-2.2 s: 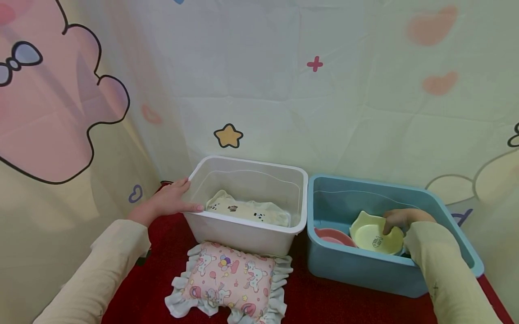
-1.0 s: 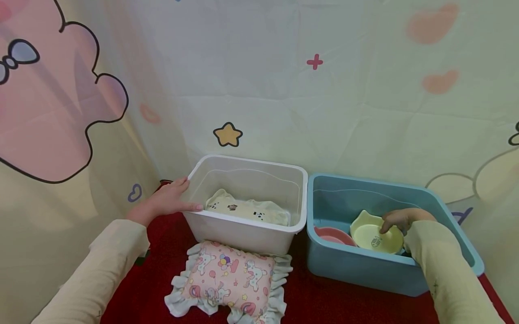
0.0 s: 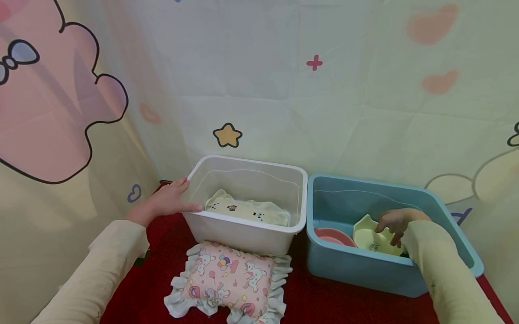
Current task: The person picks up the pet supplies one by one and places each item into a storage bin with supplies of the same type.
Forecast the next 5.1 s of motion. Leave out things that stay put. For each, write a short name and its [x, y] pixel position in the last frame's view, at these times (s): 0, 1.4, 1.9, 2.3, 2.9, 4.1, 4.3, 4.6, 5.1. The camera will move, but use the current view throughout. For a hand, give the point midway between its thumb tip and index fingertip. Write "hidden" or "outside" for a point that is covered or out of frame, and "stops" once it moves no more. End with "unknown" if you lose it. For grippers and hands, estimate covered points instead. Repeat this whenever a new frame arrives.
right hand: [372, 220] [368, 220] [367, 216] [368, 215] [369, 212] [373, 202] [373, 200] [372, 197] [373, 194]

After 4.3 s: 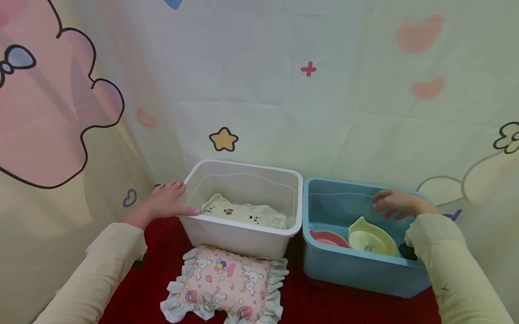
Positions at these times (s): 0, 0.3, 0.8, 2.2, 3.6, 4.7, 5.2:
right hand: [367, 202] [366, 199] [366, 196] [365, 197] [362, 203] [354, 210] [350, 214]

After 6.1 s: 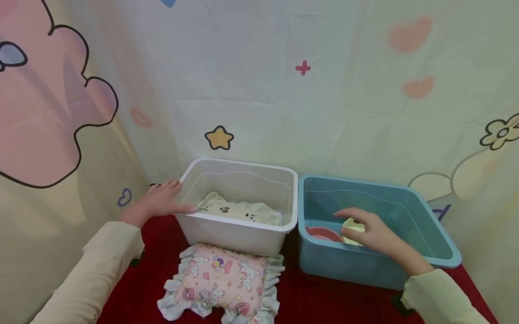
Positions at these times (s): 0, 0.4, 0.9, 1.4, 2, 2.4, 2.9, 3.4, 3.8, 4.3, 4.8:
right hand: [334, 218] [330, 222] [327, 225] [321, 229] [317, 231] [312, 235] [310, 239] [306, 243] [301, 245] [295, 248] [290, 251]

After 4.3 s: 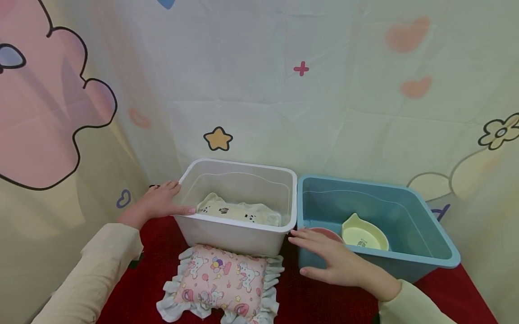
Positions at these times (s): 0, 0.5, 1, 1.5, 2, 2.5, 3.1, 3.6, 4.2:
right hand: [294, 248] [289, 252] [283, 257] [278, 260] [274, 263] [270, 265] [267, 266] [264, 266] [261, 266]

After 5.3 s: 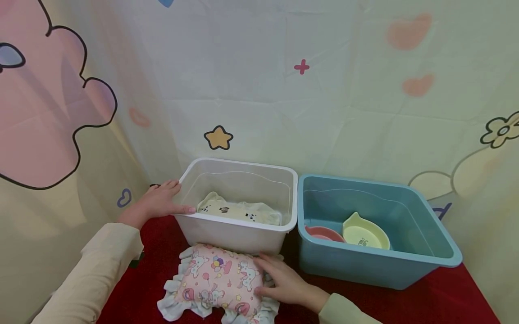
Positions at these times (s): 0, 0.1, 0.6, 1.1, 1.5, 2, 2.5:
right hand: [256, 266] [255, 266] [253, 267] [252, 266] [250, 269] [249, 272] [248, 275]

